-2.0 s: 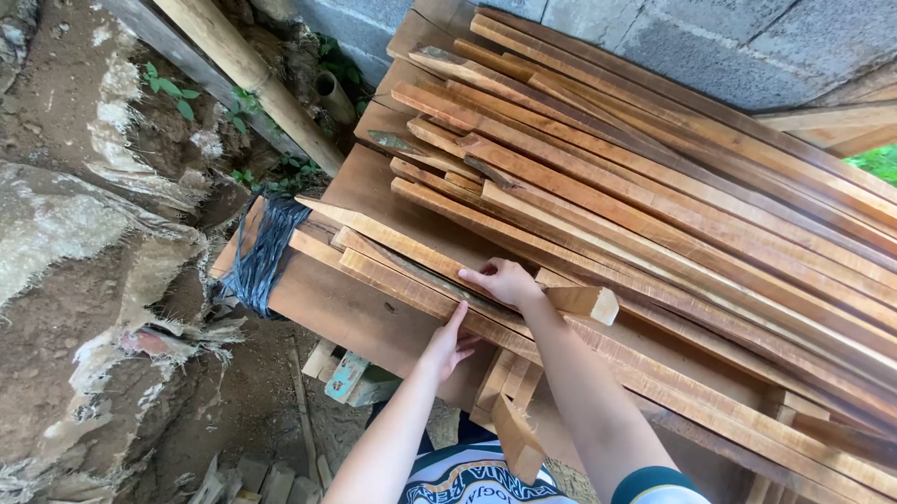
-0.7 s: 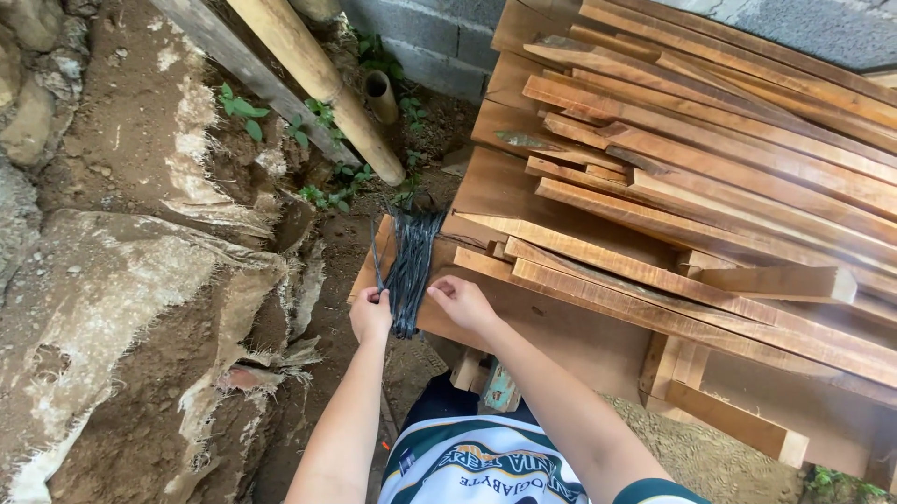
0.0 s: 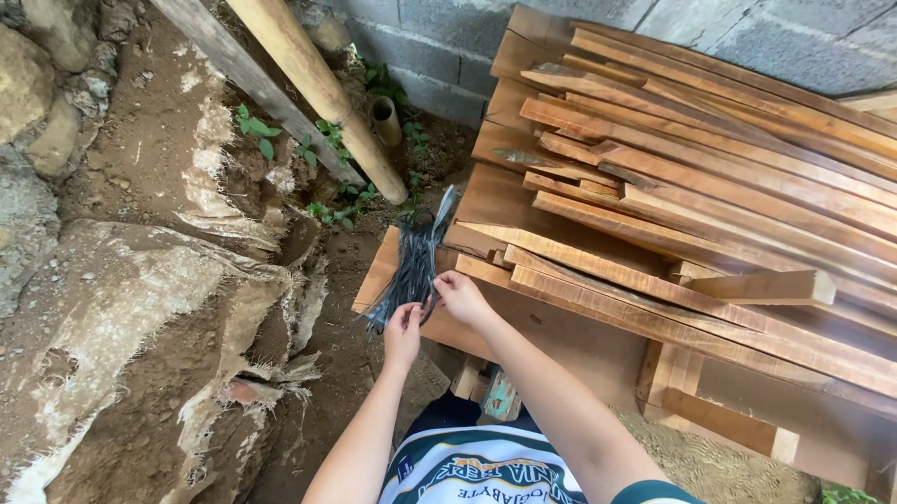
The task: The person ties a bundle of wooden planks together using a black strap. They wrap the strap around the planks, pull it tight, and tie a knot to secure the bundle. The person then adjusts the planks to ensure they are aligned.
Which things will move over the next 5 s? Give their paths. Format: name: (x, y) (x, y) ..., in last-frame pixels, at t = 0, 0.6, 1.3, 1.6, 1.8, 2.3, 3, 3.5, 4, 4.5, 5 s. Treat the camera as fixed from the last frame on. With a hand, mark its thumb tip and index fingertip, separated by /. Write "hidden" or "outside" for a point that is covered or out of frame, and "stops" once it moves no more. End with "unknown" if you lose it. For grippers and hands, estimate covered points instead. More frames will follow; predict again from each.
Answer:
black plastic strap: (433, 273) (533, 303) (649, 328) (656, 334) (651, 335) (671, 341) (678, 375) (655, 343) (701, 291) (661, 267) (676, 251)
bundle of wooden planks: (743, 340) (743, 340) (743, 340) (749, 350) (739, 346) (758, 347) (766, 337) stops
left hand: (419, 311)/(423, 308) (473, 316)/(472, 314) (592, 325)/(585, 322) (577, 315)/(593, 307) (574, 309)/(588, 302) (570, 309)/(582, 300) (609, 356)/(616, 350) (611, 364)/(613, 362) (700, 341)/(700, 332) (665, 293)/(667, 284) (701, 308)/(699, 325)
right hand: (434, 282)/(432, 287) (526, 268)/(520, 270) (644, 262)/(634, 261) (611, 270)/(604, 268) (600, 270)/(593, 270) (630, 262)/(634, 268) (725, 346)/(700, 327) (688, 295)/(688, 278) (744, 233)/(723, 242) (720, 301)/(722, 227) (689, 266)/(679, 273)

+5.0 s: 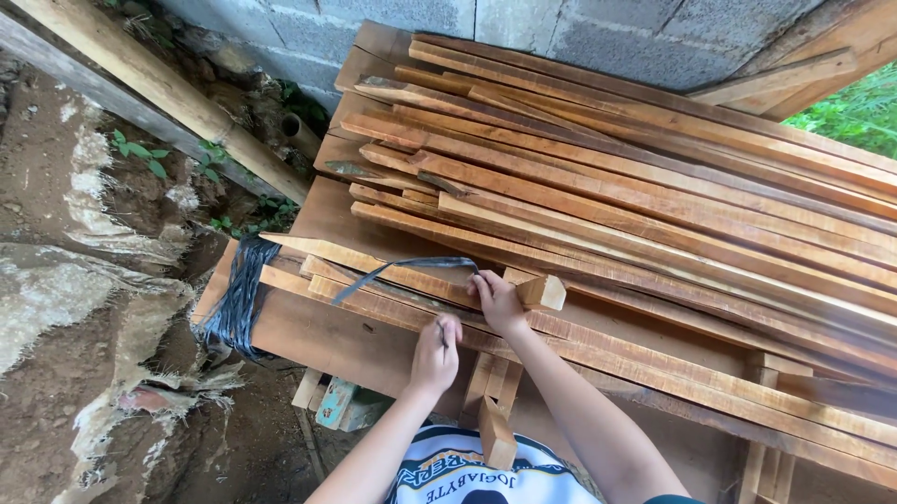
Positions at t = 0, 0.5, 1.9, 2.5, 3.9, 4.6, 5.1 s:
black plastic strap: (448, 263) (415, 267) (467, 284) (461, 283) (466, 301) (473, 285) (468, 298)
left hand: (453, 322)/(461, 339) (481, 274)/(481, 275) (472, 293)/(467, 303) (468, 294)/(465, 305) (464, 290)/(462, 291) (470, 291)/(470, 312) (470, 307)/(465, 335)
right hand: (475, 278)/(467, 284) (471, 292)/(466, 289) (469, 275)/(472, 282) (476, 299)/(464, 290) (473, 296)/(464, 292) (478, 262)/(475, 280) (467, 268)/(473, 273)

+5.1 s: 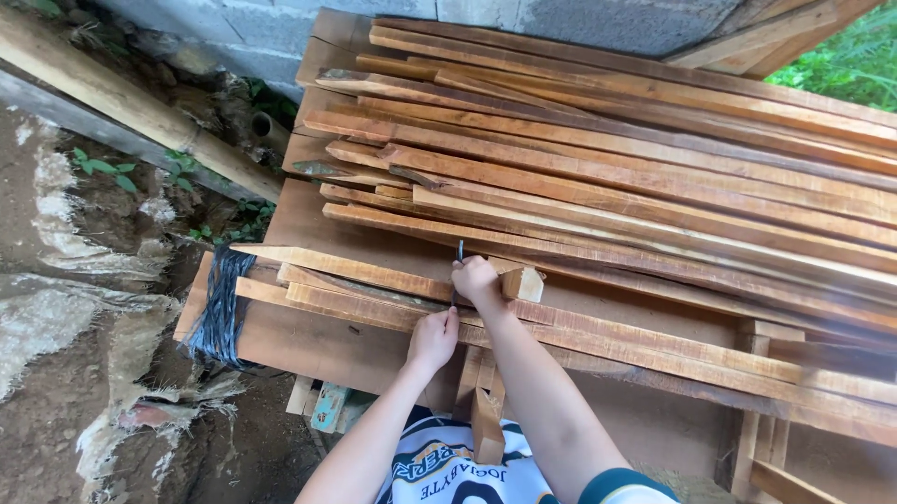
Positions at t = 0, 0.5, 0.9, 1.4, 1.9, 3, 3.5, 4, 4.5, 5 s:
black plastic strap: (454, 297) (460, 285) (464, 281) (462, 292) (459, 296) (463, 332) (456, 329) (446, 326) (456, 291) (460, 286)
left hand: (455, 309)/(453, 338) (454, 299)/(454, 312) (460, 285)/(466, 300) (458, 301)/(461, 329) (463, 308)/(459, 334) (454, 296)/(454, 305) (463, 293)/(457, 310) (455, 286)/(454, 305) (455, 297)/(458, 314) (460, 290)/(463, 315)
right hand: (452, 265)/(459, 268) (468, 245)/(460, 262) (473, 245)/(462, 262) (465, 259)/(470, 264) (457, 266)/(462, 271) (460, 270)/(464, 273) (458, 286)/(464, 279) (462, 276)/(464, 277) stops

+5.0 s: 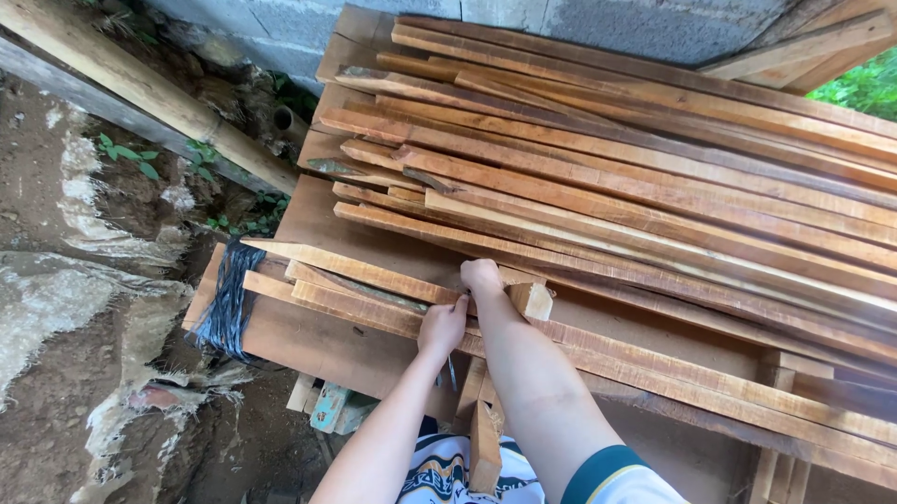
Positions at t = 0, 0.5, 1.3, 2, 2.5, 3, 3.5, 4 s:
black plastic strap: (467, 294) (465, 295) (465, 296) (467, 293) (465, 286) (456, 308) (455, 322) (453, 282)
left hand: (467, 300)/(468, 326) (465, 295)/(465, 315) (470, 296)/(469, 317) (463, 299)/(467, 316) (461, 295)/(467, 311) (436, 329)/(454, 323) (438, 365)/(444, 384) (440, 229)/(440, 229)
right hand: (470, 281)/(474, 285) (466, 257)/(469, 271) (465, 284)/(467, 282) (472, 274)/(463, 282) (467, 269)/(468, 271) (470, 265)/(462, 272) (469, 269)/(460, 277) (450, 276)/(452, 282)

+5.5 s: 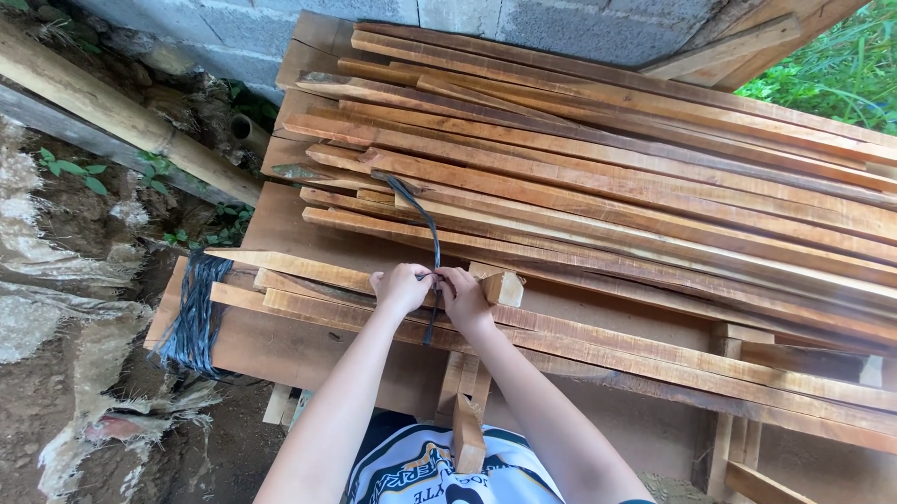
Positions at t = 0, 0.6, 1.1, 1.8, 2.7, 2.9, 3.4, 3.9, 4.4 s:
black plastic strap: (436, 276) (437, 287) (439, 285) (435, 286) (440, 288) (442, 289) (445, 293) (440, 294) (430, 302)
left hand: (430, 280)/(433, 279) (432, 283)/(433, 282) (440, 270)/(438, 276) (428, 253)/(424, 266) (441, 253)/(429, 254) (447, 284)/(442, 282) (449, 285)/(443, 286) (442, 284)/(438, 285) (418, 350)/(424, 284)
right hand: (441, 282)/(436, 273) (445, 290)/(440, 299) (429, 300)/(445, 296) (448, 309)/(450, 312) (447, 266)/(441, 283) (447, 255)/(436, 265) (447, 244)/(438, 255) (443, 244)/(437, 252) (442, 357)/(448, 288)

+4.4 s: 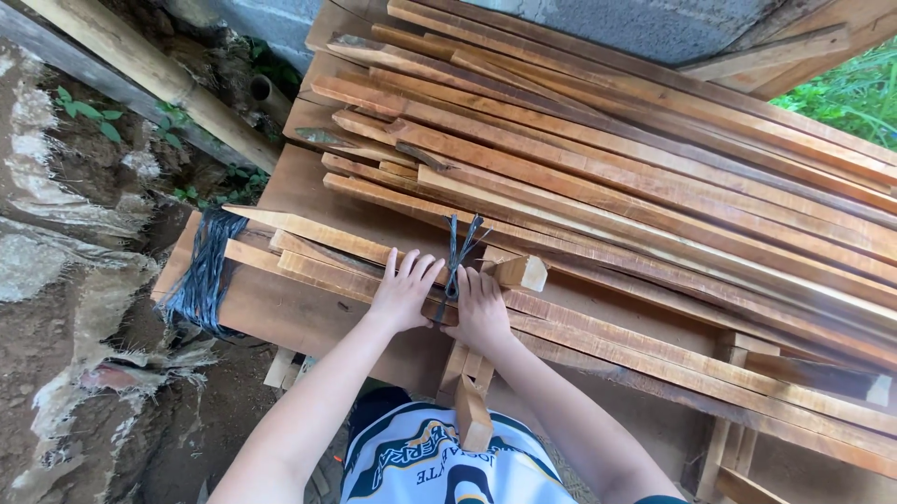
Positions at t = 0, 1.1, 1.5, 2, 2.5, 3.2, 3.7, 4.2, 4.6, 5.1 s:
bundle of wooden planks: (547, 330) (532, 332) (508, 337) stops
left hand: (426, 326)/(438, 261) (399, 335)/(402, 290) (253, 321)/(250, 306) (198, 308)/(204, 297) (204, 304)/(202, 291) (204, 297)/(206, 295) (201, 298)/(210, 295) (222, 306)/(224, 298) (213, 302)/(226, 300) (220, 302)/(225, 300)
right hand: (449, 335)/(462, 267) (421, 334)/(455, 260) (269, 313)/(280, 285) (231, 303)/(250, 294) (254, 282)/(269, 284) (251, 277)/(268, 280) (229, 277)/(238, 277) (221, 285)/(249, 283) (232, 287)/(243, 287) (242, 298)/(257, 291)

